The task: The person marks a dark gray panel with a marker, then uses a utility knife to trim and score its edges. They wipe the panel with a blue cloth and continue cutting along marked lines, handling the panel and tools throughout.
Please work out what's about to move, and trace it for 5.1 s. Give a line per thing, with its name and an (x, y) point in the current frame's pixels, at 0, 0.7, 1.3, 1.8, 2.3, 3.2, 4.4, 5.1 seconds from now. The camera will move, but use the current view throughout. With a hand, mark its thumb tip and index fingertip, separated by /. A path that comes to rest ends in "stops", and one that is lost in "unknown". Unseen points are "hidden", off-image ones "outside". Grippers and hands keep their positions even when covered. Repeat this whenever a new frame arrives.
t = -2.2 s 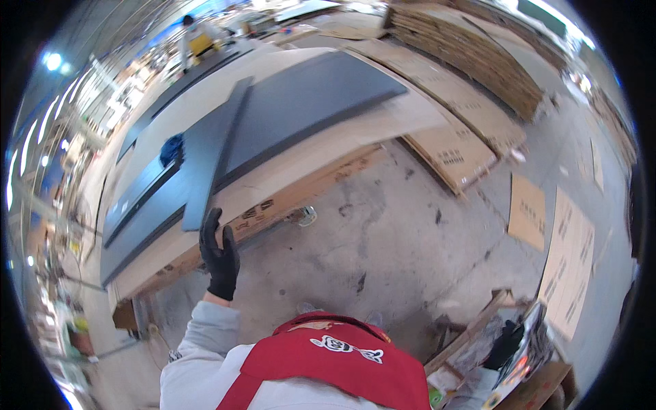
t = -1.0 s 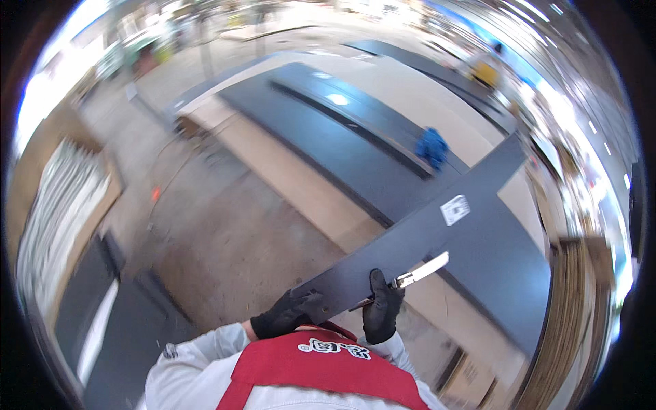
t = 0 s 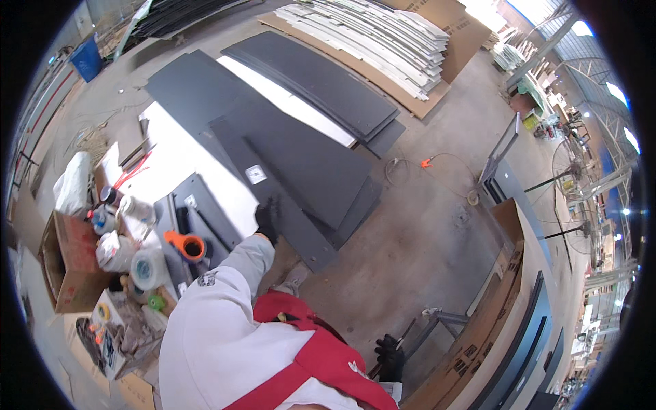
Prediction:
narrow dark gray panel: (269, 191) (353, 205) (353, 205) hidden hidden hidden hidden hidden
narrow dark gray grooved panel: (534, 336) (534, 336) (534, 336) (534, 336) (506, 390) (499, 383) (495, 383) (500, 391)
metal utility knife: (402, 339) (411, 374) outside outside outside outside stops
blue cloth: outside outside outside outside (539, 326) (526, 308) (528, 285) (471, 404)
left hand: (283, 197)/(286, 200) (293, 189)/(283, 181) (457, 316)/(463, 312) outside (547, 327)/(552, 322) (532, 325)/(537, 323) (546, 297)/(546, 295) (478, 404)/(478, 407)
right hand: (389, 343)/(390, 338) (404, 373)/(402, 367) outside outside outside outside stops

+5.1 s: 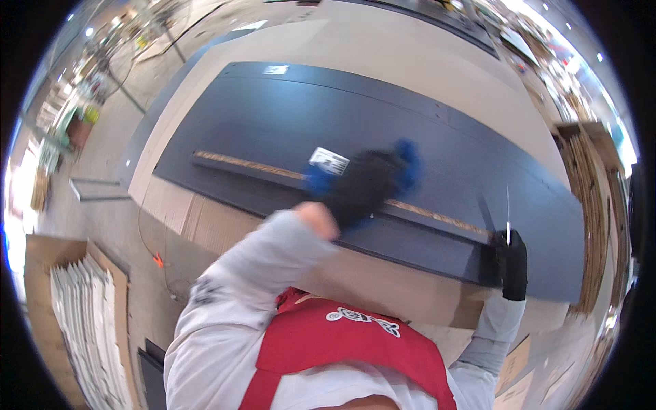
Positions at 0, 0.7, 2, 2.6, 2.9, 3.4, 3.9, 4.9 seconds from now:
narrow dark gray grooved panel: (351, 176) (390, 187) (373, 177) (377, 209) (386, 211) (386, 206) (388, 208) (370, 208)
metal utility knife: (508, 228) (512, 255) (509, 252) (496, 278) (484, 281) (485, 258) (488, 236) (480, 234)
blue cloth: (384, 174) (451, 215) (399, 119) stops
left hand: (383, 184)/(388, 176) (483, 232)/(496, 222) (397, 224)/(416, 177) (376, 232)/(399, 194) (387, 220)/(406, 188) (384, 222)/(405, 190) (382, 220)/(404, 190) (381, 236)/(400, 193)
right hand: (498, 232)/(498, 238) (506, 246)/(496, 240) (508, 244)/(501, 237) (491, 292)/(503, 269) (485, 296)/(491, 276) (489, 273)/(492, 256) (494, 248)/(495, 232) (491, 236)/(484, 226)

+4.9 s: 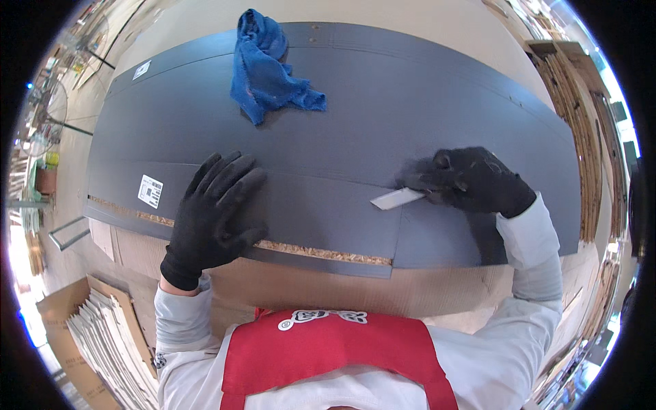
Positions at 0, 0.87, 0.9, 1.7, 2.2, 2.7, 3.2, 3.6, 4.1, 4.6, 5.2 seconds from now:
narrow dark gray grooved panel: (217, 205) (198, 212) (198, 212) (151, 197) (132, 191) (130, 189) (125, 191) (119, 195) (117, 197) stops
metal utility knife: (415, 194) (298, 163) (310, 166) (180, 145) (122, 150) (120, 146) (106, 146) (115, 180) (120, 170) (116, 161) (120, 153)
left hand: (256, 227)/(259, 171) (208, 205)/(201, 176) (193, 209)/(190, 186) (141, 230)/(130, 213) (142, 235)/(133, 219) (140, 236)/(133, 220) (137, 232)/(127, 214) (130, 217)/(119, 201) stops
right hand: (434, 195)/(420, 181) (312, 154)/(294, 147) (325, 158)/(306, 151) (188, 141)/(177, 139) (124, 146)/(120, 145) (120, 145)/(122, 140) (112, 149)/(105, 147) (120, 180)/(111, 176) (123, 177)/(123, 167) (118, 171)/(124, 164) (121, 157)/(123, 145)

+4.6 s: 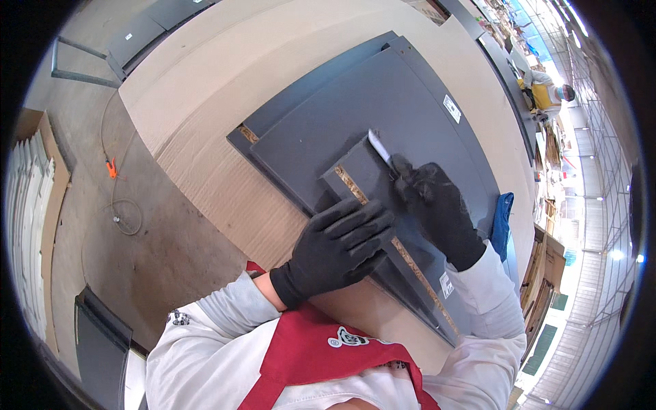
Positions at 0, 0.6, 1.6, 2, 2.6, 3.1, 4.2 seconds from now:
narrow dark gray grooved panel: (426, 254) (427, 260) (437, 272) (442, 278) (424, 265) (425, 263) (456, 290)
metal utility knife: (390, 161) (402, 161) (467, 322) (479, 306) (367, 197) (364, 196) (444, 309)
left hand: (376, 255)/(392, 231) (374, 250)/(388, 230) (330, 194)/(343, 167) (321, 181)/(305, 137) (342, 204)/(320, 179) (336, 198)/(323, 183) (353, 255)/(357, 246)
right hand: (402, 190)/(407, 189) (415, 183)/(415, 165) (474, 324)/(463, 314) (472, 318)/(475, 294) (397, 211)/(377, 189) (389, 216)/(383, 196) (441, 322)/(452, 310)

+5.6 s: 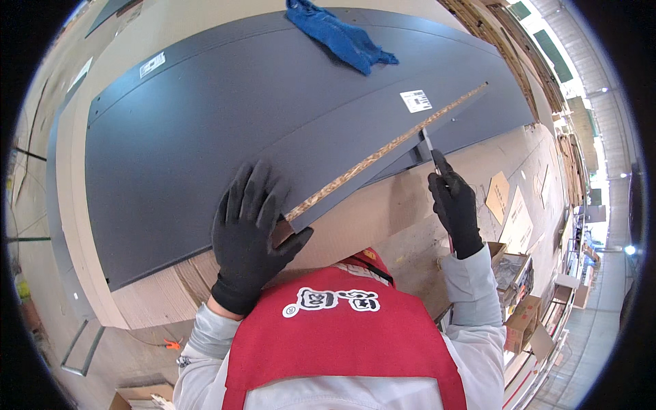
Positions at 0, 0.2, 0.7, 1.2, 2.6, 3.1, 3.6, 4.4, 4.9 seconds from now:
narrow dark gray grooved panel: (384, 123) (384, 118) (392, 113) (366, 120) (320, 134) (335, 144) (331, 136) (320, 134) (361, 123)
metal utility knife: (434, 157) (408, 163) (466, 120) (478, 109) (473, 114) (474, 121) (475, 116) (469, 101) (467, 125)
blue cloth: (340, 39) (340, 39) (340, 39) (340, 39) (321, 49) (398, 127) (226, 163) (455, 101) (374, 104)
left hand: (302, 230)/(287, 181) (299, 232)/(284, 188) (294, 219)/(296, 198) (182, 266)/(183, 249) (323, 21)/(282, 13) (388, 120)/(401, 88) (215, 159)/(204, 138) (459, 107)/(456, 92) (384, 119)/(379, 91)
right hand: (428, 184)/(429, 190) (420, 186)/(420, 171) (465, 133)/(465, 116) (473, 108)/(471, 108) (463, 109)/(460, 111) (463, 110)/(459, 110) (463, 108)/(459, 108) (462, 107)/(463, 109) (462, 132)/(462, 133)

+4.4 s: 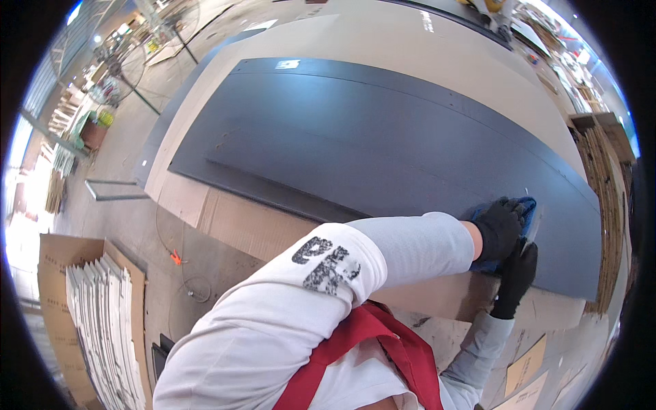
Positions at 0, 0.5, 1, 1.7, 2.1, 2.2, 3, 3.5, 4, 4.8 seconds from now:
narrow dark gray grooved panel: (377, 190) (389, 188) (421, 200) (390, 195) (384, 198) (384, 196) (349, 199) (351, 197) (360, 198) (369, 200)
metal utility knife: (529, 238) (509, 259) (506, 299) (499, 303) (498, 300) (499, 300) (406, 258) (450, 274) (451, 275) (521, 286)
blue cloth: (509, 228) (416, 183) (459, 220) (336, 180) (290, 103) (335, 97) (320, 112) stops
left hand: (508, 234)/(516, 219) (419, 200)/(428, 175) (443, 237)/(465, 217) (324, 189)/(337, 169) (294, 87)/(295, 63) (338, 117)/(343, 77) (344, 208)/(362, 173) (346, 206)/(363, 173) (344, 201)/(360, 173) (335, 191)/(353, 169)
right hand: (516, 240)/(520, 245) (499, 263)/(500, 265) (507, 290)/(503, 275) (509, 295)/(509, 278) (516, 290)/(510, 275) (516, 292)/(511, 276) (394, 285)/(416, 260) (427, 292)/(433, 288) (441, 293)/(443, 300) (513, 289)/(527, 279)

